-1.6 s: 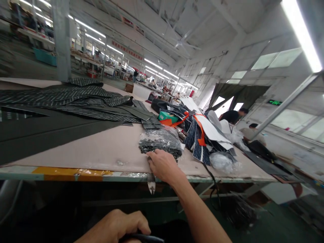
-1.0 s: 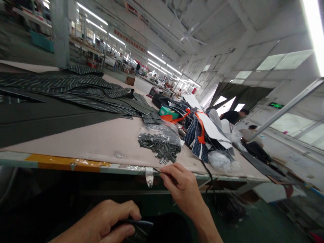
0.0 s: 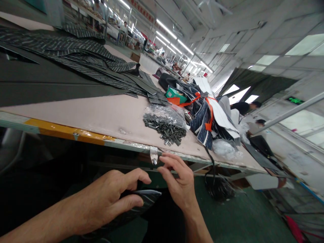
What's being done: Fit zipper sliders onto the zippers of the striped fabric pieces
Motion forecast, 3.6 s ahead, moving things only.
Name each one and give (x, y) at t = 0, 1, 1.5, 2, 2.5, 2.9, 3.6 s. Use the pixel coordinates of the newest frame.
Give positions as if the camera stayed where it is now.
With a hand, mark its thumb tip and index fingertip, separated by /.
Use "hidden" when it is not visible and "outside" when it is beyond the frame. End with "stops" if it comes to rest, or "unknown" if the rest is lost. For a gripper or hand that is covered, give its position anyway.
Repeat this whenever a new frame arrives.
dark striped fabric piece with zipper: (138, 205) (147, 194) (145, 186) (145, 184) (143, 181) stops
left hand: (140, 197)/(148, 186) (151, 181)/(148, 175) (153, 172)/(148, 178) (155, 168)/(150, 180) (156, 167)/(152, 173) (159, 167)/(157, 176) (157, 167)/(153, 176)
right hand: (164, 167)/(159, 161) (158, 188)/(160, 186) (157, 189)/(156, 188) (162, 172)/(158, 186) (163, 169)/(161, 180) (161, 167)/(160, 178) (160, 166)/(159, 177)

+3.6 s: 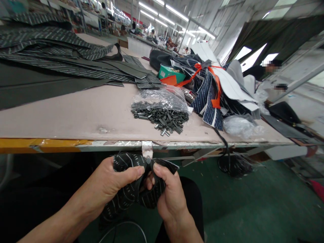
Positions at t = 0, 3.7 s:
right hand: (155, 165)/(156, 178) (158, 135)/(156, 137)

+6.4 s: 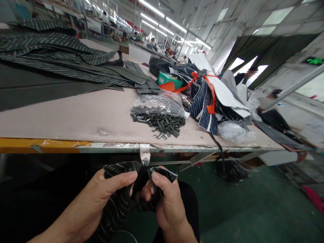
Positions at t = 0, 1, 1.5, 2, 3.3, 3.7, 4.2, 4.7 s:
dark striped fabric piece with zipper: (129, 192) (137, 189) (137, 188) (138, 189) (137, 187) (137, 186) (140, 184) (141, 187)
left hand: (138, 171)/(132, 188) (144, 171)/(139, 186) (145, 168)/(141, 185) (144, 168)/(143, 183) (145, 170)/(143, 170) (146, 170)/(147, 174) (147, 164)/(145, 169) (136, 178)/(137, 185)
right hand: (154, 172)/(155, 185) (152, 166)/(155, 177) (152, 164)/(155, 176) (152, 165)/(155, 177) (152, 166)/(156, 176) (152, 164)/(151, 175) (152, 163)/(151, 173) (152, 182)/(148, 182)

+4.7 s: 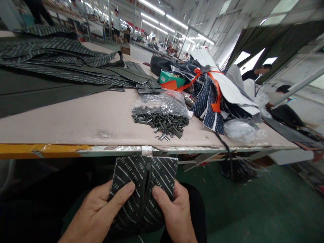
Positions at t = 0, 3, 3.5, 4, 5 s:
dark striped fabric piece with zipper: (143, 192) outside stops
dark striped fabric piece with zipper: hidden outside hidden hidden (137, 228)
small dark zipper slider: hidden hidden hidden (135, 132) (163, 171)
left hand: (138, 184)/(139, 190) outside unknown
right hand: (155, 187)/(151, 187) (161, 189)/(157, 196) (135, 122)/(137, 120) (142, 131)/(138, 133) (160, 177)/(159, 175)

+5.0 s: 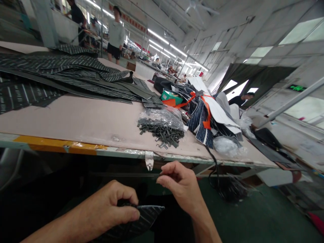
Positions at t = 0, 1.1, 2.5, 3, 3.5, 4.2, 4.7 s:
dark striped fabric piece with zipper: (138, 219) (135, 217) (144, 197) (130, 198) (135, 193) (136, 189) (139, 185)
small dark zipper slider: (161, 173) (149, 166) stops
left hand: (138, 215)/(134, 219) (135, 213)/(132, 218) (147, 191)/(145, 192) (143, 173)/(136, 187) (148, 174)/(139, 186) (153, 172)/(148, 185) (154, 169)/(148, 181)
right hand: (159, 177)/(158, 175) (145, 170)/(147, 160) (148, 192)/(152, 187) (163, 179)/(158, 185) (155, 176)/(156, 195) (154, 173)/(153, 190) (153, 168)/(152, 183)

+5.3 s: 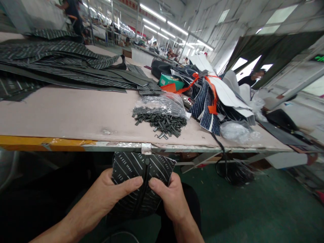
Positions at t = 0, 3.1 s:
right hand: (149, 180)/(148, 179) (149, 124)/(152, 127)

